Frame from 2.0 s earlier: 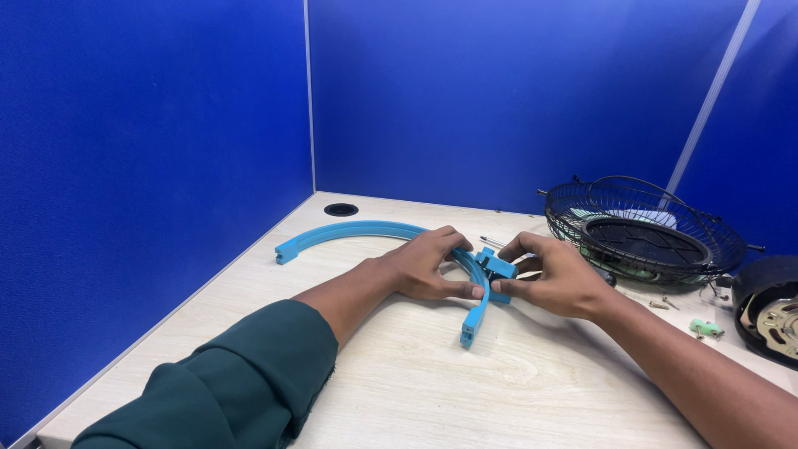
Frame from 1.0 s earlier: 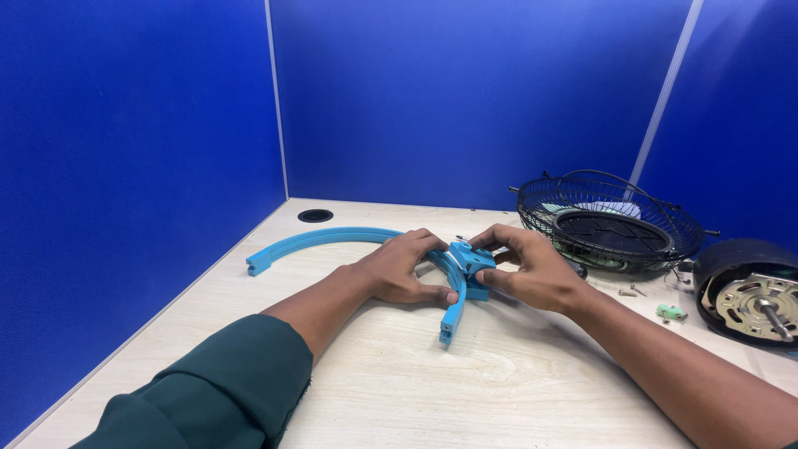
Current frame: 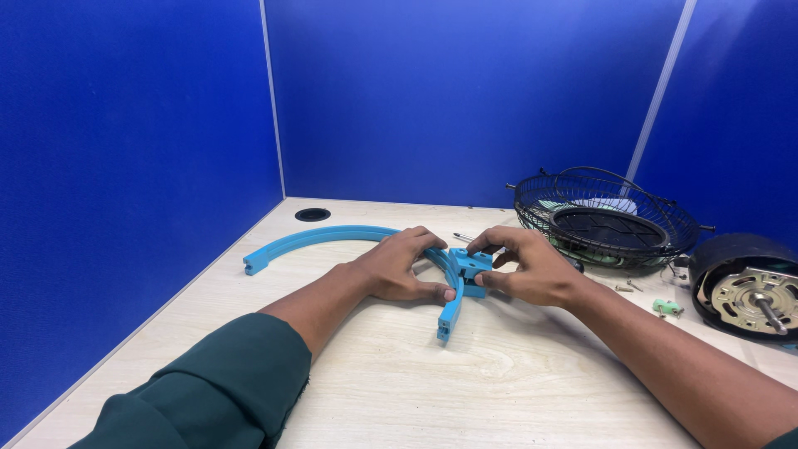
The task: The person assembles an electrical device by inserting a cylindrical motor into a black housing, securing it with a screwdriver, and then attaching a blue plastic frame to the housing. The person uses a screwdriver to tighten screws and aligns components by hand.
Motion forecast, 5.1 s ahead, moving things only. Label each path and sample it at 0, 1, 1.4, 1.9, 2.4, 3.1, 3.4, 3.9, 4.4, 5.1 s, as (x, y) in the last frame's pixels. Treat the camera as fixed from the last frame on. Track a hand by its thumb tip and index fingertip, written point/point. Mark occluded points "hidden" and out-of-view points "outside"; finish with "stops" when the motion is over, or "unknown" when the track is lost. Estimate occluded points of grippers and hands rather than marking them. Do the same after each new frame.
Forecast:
blue plastic mounting block: (470, 269) (472, 271) (466, 274) (459, 277) stops
black-handled screwdriver: (512, 249) (512, 249) (512, 249) (512, 249) (513, 254) (507, 221) (527, 195) (511, 203) (462, 194) (452, 195)
left hand: (452, 302)/(436, 251) (461, 279)/(458, 258) (464, 277)/(453, 262) (451, 280)/(455, 260) (452, 278)/(456, 257) (447, 284)/(456, 263) (438, 280)/(456, 265) stops
right hand: (480, 282)/(471, 253) (472, 294)/(466, 265) (469, 297)/(469, 270) (469, 299)/(470, 261) (550, 259)/(546, 242) (528, 223)/(537, 197) (561, 167)/(593, 130) (541, 166)/(566, 126) (450, 160)/(471, 101) (442, 179)/(457, 104)

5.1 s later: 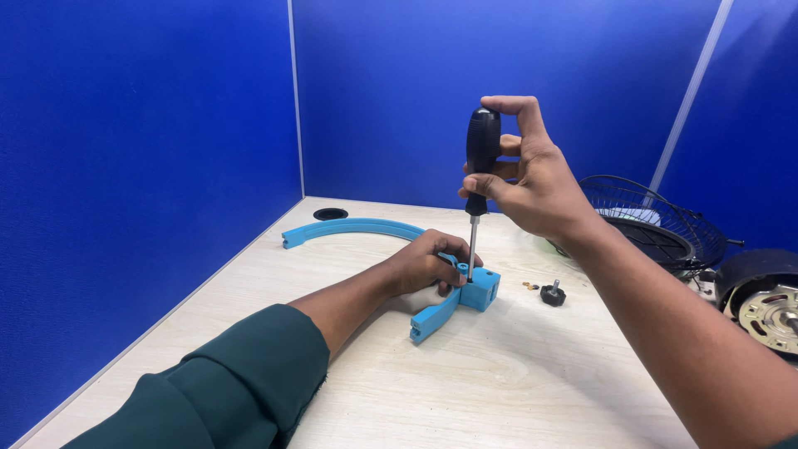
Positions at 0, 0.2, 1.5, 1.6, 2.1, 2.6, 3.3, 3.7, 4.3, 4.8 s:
black-handled screwdriver: (478, 198) (479, 199) (483, 199) (484, 199) (482, 199) (489, 198) (485, 198) (497, 201) (495, 201) (490, 199)
right hand: (468, 183)/(487, 109) (460, 187)/(494, 111) (465, 183)/(476, 116) (462, 183)/(480, 112) (461, 188)/(468, 167) (480, 207)/(473, 189) (473, 208)/(473, 187) (458, 198)/(480, 205) (466, 212)/(483, 201) (482, 208)/(491, 196)

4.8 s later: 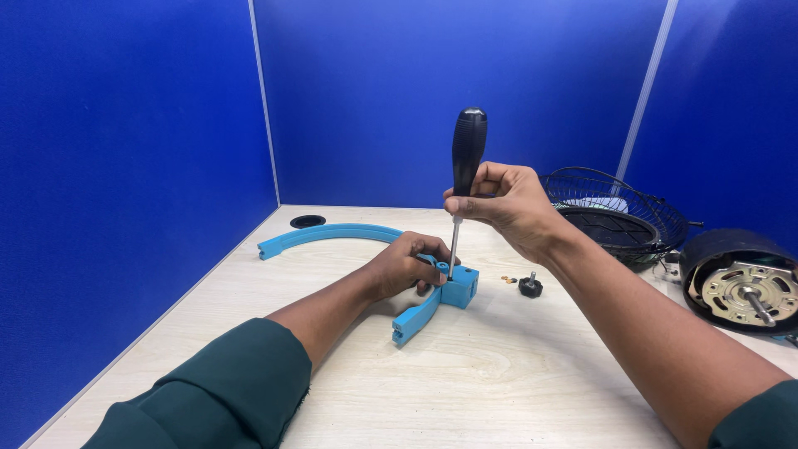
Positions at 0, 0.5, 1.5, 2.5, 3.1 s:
right hand: (453, 208)/(461, 195) (454, 202)/(444, 187) (457, 197)/(446, 184) (438, 219)/(444, 203) (431, 211)/(440, 207)

